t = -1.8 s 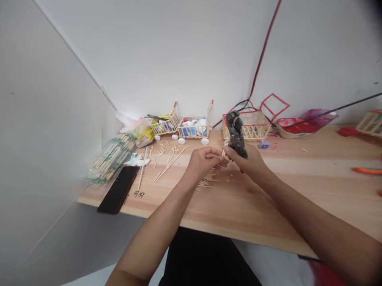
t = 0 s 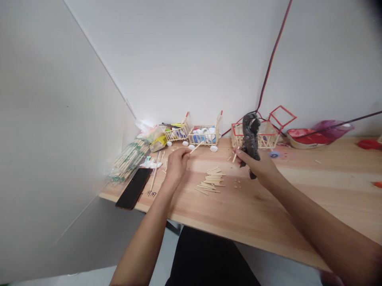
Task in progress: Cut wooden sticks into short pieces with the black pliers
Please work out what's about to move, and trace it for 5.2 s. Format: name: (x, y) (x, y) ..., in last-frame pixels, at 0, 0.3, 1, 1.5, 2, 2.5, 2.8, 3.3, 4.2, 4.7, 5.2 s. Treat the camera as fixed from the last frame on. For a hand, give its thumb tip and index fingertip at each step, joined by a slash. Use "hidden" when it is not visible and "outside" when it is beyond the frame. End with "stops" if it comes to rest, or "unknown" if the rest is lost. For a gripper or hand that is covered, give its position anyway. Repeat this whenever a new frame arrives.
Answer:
black pliers: (250, 141) (253, 138) (255, 137) (261, 139) (245, 144) (251, 139) (274, 132) (266, 133) (280, 128) (280, 128) (274, 130)
long wooden stick: (192, 151) (216, 155) (220, 160) (212, 149) (208, 144) (238, 144) (255, 132) (250, 135) (258, 131) (259, 131) (254, 134)
short wooden stick piece: (235, 156) (237, 155) (238, 155) (241, 153) (233, 161) (237, 161) (247, 152) hidden hidden hidden hidden
left hand: (188, 156)/(193, 155) (208, 161)/(214, 159) (213, 168)/(213, 162) (212, 155)/(214, 151) (216, 144)/(218, 153) (238, 155)/(234, 169) (230, 153)/(228, 166) unknown
right hand: (234, 149)/(236, 156) (236, 147)/(234, 150) (237, 146)/(239, 154) (241, 145)/(241, 150) (228, 153)/(233, 159) (232, 151)/(231, 156) (245, 142)/(242, 144) (243, 142)/(242, 146) (253, 136)/(251, 139) (253, 136)/(252, 140) (249, 138)/(247, 143)

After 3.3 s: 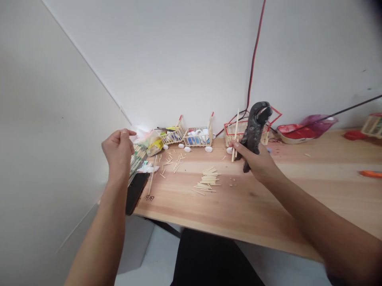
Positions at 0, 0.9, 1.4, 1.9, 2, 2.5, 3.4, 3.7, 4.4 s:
black pliers: (254, 132) (266, 127) (265, 126) (260, 129) (260, 129) (259, 129) (243, 137) (239, 141) (245, 136)
long wooden stick: (236, 135) (244, 131) (243, 131) (239, 135) (240, 135) (240, 135) (230, 145) (226, 147) (232, 144)
right hand: (232, 142)/(233, 145) (242, 136)/(241, 138) (241, 136)/(242, 139) (238, 138)/(238, 142) (238, 138)/(238, 142) (238, 139)/(238, 142) (229, 148)/(229, 152) (226, 151)/(227, 155) (231, 145)/(230, 150)

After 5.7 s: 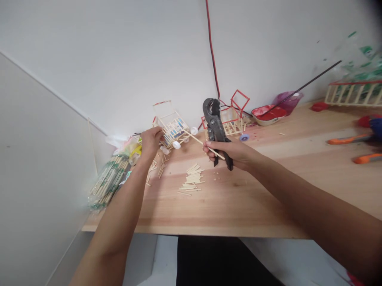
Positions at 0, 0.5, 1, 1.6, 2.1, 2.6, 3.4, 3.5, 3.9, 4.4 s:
black pliers: (216, 130) (229, 112) (254, 96) (247, 100) (250, 99) (249, 99) (249, 99) (249, 99) (248, 101) (246, 103)
long wooden stick: (204, 145) (209, 131) (220, 116) (218, 120) (218, 117) (218, 118) (219, 117) (219, 118) (219, 119) (217, 121)
stick toy cart with white and blue caps: (173, 129) (168, 125) (148, 113) (149, 111) (142, 111) (141, 115) (168, 129) (170, 129) (174, 125) (178, 134)
left hand: (162, 135)/(164, 138) (155, 131)/(159, 133) (141, 120)/(141, 120) (141, 118)/(142, 117) (143, 120)/(139, 119) (143, 123)/(138, 123) (154, 133)/(158, 131) (156, 133)/(160, 131) (158, 126)/(163, 124) (172, 130)/(176, 129)
right hand: (204, 144)/(207, 149) (214, 132)/(213, 136) (227, 117)/(227, 121) (223, 121)/(224, 123) (224, 119)/(225, 122) (225, 119)/(226, 122) (224, 118)/(226, 122) (224, 119)/(225, 123) (224, 120)/(224, 124) (221, 122)/(222, 125)

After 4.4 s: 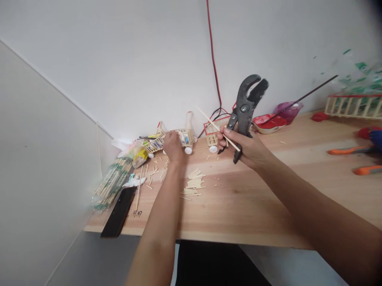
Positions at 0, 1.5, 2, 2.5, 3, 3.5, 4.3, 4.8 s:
black pliers: (245, 114) (240, 116) (218, 136) (212, 147) (209, 150) (209, 152) hidden hidden
long wooden stick: (218, 130) (215, 132) (201, 150) (199, 161) (198, 162) (201, 164) hidden hidden
left hand: (176, 135)/(179, 135) (168, 161)/(171, 159) unknown
right hand: (222, 131)/(223, 133) (217, 135)/(221, 137) (203, 152)/(208, 157) (199, 162)/(204, 165) (197, 165)/(204, 166) (199, 166)/(204, 165) unknown

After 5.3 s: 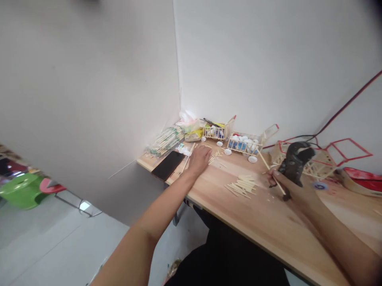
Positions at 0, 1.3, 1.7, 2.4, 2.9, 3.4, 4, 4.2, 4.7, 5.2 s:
black pliers: (294, 166) (283, 165) (305, 161) (313, 159) (302, 161) (300, 161) (309, 160) (300, 161) (304, 161) (289, 168)
long wooden stick: (272, 172) (267, 156) (289, 157) (290, 161) (286, 161) (283, 164) (286, 163) (284, 162) (285, 127) (293, 138)
left hand: (211, 151)/(212, 154) (278, 149)/(268, 157) (277, 162)/(270, 172) (281, 175)/(277, 180) (284, 167)/(277, 173) (284, 173)/(281, 174) (286, 165)/(279, 172) (284, 166)/(275, 175) (270, 147)/(265, 154) (273, 153)/(265, 161)
right hand: (268, 171)/(269, 173) (265, 168)/(264, 176) (278, 163)/(277, 172) (284, 160)/(281, 172) (277, 162)/(279, 172) (278, 162)/(280, 173) (283, 161)/(283, 173) (278, 163)/(279, 175) (293, 161)/(290, 177) (284, 169)/(275, 179)

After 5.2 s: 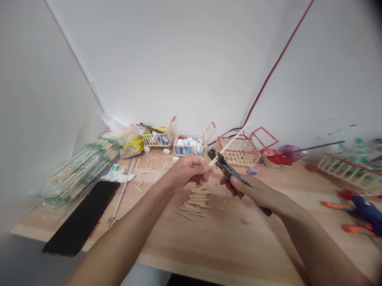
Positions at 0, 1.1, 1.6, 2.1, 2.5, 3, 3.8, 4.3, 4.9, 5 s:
black pliers: (232, 174) (220, 176) (216, 180) (214, 179) (214, 180) (215, 180) (218, 178) (217, 178) (223, 177) (225, 175)
long wooden stick: (229, 145) (221, 157) (212, 162) (211, 163) (210, 163) (211, 163) (214, 162) (213, 162) (206, 155) (203, 150)
left hand: (215, 167)/(210, 174) (208, 178)/(204, 181) (203, 182)/(200, 186) (201, 183)/(199, 186) (202, 183)/(199, 187) (203, 183)/(200, 186) (204, 183)/(201, 185) (205, 183)/(200, 186) (202, 176)/(196, 178) (200, 172)/(194, 174)
right hand: (229, 179)/(223, 187) (218, 184)/(233, 198) (213, 188)/(230, 201) (211, 187)/(229, 202) (211, 188)/(229, 201) (214, 188)/(227, 200) (216, 186)/(232, 199) (216, 186)/(231, 198) (219, 185)/(232, 195) (220, 184)/(231, 192)

